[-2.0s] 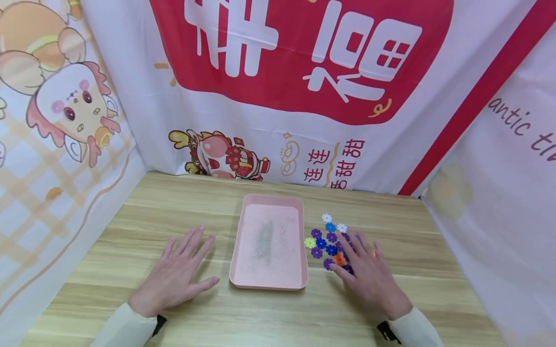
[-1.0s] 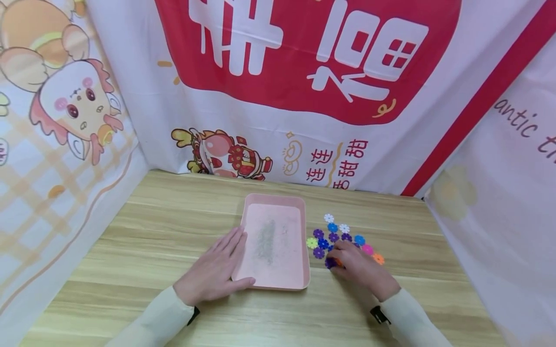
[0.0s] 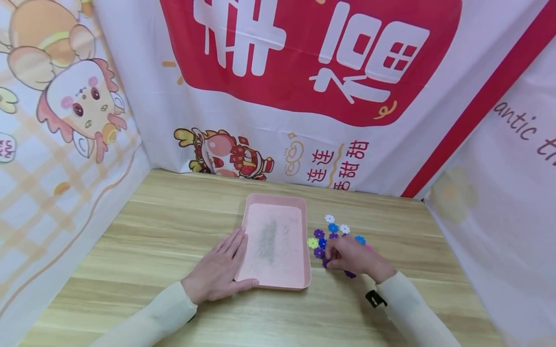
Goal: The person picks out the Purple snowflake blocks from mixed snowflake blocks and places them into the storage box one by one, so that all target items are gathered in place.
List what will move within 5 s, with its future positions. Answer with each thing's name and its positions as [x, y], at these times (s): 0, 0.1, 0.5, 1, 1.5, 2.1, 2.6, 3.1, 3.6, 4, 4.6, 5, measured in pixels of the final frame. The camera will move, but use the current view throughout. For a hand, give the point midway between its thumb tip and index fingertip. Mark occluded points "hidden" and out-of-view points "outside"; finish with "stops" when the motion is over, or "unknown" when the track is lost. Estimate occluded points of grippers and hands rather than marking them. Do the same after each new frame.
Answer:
purple snowflake block: [327, 262] [325, 259] [309, 238] [273, 245] [254, 261] [253, 270] stops
right hand: [323, 262] [322, 259] [305, 236] [271, 239] [253, 252] [252, 260] [274, 244] [306, 226] [314, 231] stops

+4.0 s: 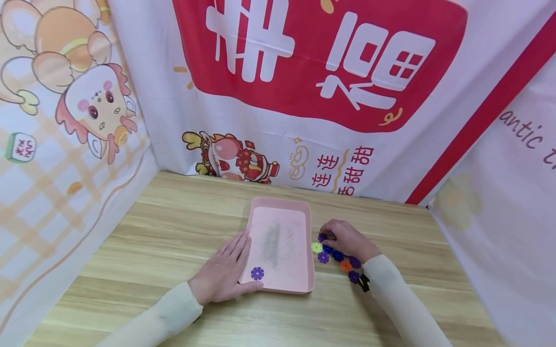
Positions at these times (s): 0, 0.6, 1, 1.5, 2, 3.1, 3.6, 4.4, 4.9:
purple snowflake block: [322, 237] [322, 235] [322, 236] [323, 238] [327, 238] [285, 228] [265, 243] [260, 256] [261, 256]
right hand: [317, 237] [316, 236] [316, 236] [318, 238] [324, 234] [282, 225] [262, 237] [257, 248] [275, 238]

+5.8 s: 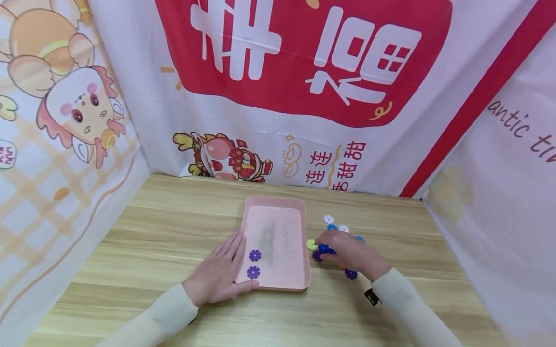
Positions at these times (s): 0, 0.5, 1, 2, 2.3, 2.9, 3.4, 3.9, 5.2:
purple snowflake block: [317, 255] [317, 256] [316, 254] [318, 255] [321, 253] [307, 230] [273, 223] [258, 234] [256, 240]
right hand: [313, 252] [312, 257] [311, 257] [314, 254] [317, 247] [305, 224] [272, 218] [254, 229] [286, 227]

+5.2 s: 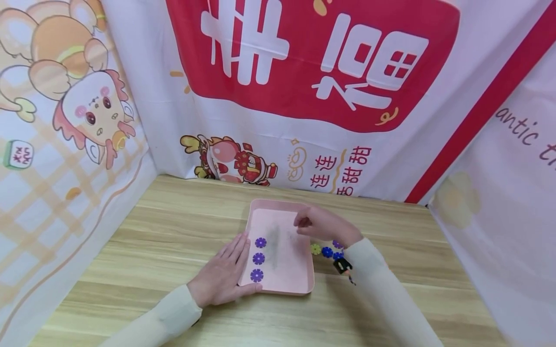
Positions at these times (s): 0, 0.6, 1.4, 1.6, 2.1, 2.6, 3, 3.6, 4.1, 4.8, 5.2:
purple snowflake block: [368, 273] [368, 273] [368, 272] [368, 272] [366, 270] [365, 270] [366, 268] [353, 251] [326, 234] [279, 222] [265, 224]
right hand: [291, 230] [351, 264] [363, 272] [363, 273] [361, 272] [362, 271] [364, 267] [350, 246] [324, 230] [278, 219] [262, 220]

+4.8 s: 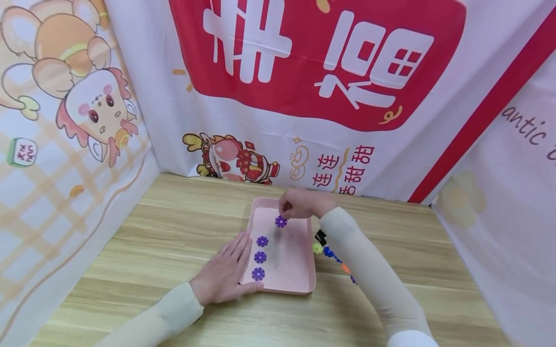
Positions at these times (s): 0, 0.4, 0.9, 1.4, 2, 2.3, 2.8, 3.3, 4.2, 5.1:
purple snowflake block: [281, 221] [267, 222] [264, 227] stops
right hand: [280, 217] [264, 219] [262, 222] [261, 225] [276, 221] [293, 231] [335, 255] [352, 274] [349, 280] [349, 271]

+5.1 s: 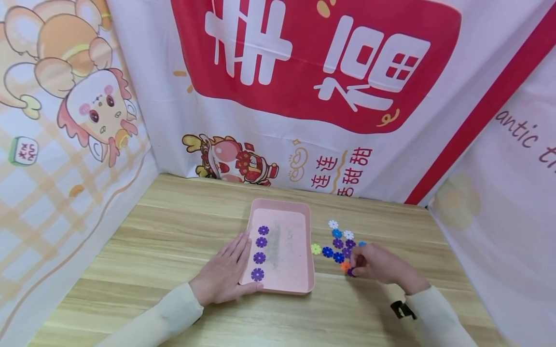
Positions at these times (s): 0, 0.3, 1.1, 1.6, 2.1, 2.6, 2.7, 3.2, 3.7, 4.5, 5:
purple snowflake block: [352, 272] [346, 263] [298, 233] [274, 219] [264, 212] [265, 218] stops
right hand: [347, 271] [342, 260] [293, 230] [269, 216] [261, 209] [263, 213] [262, 214] [263, 215] [277, 213] [338, 247] [356, 256]

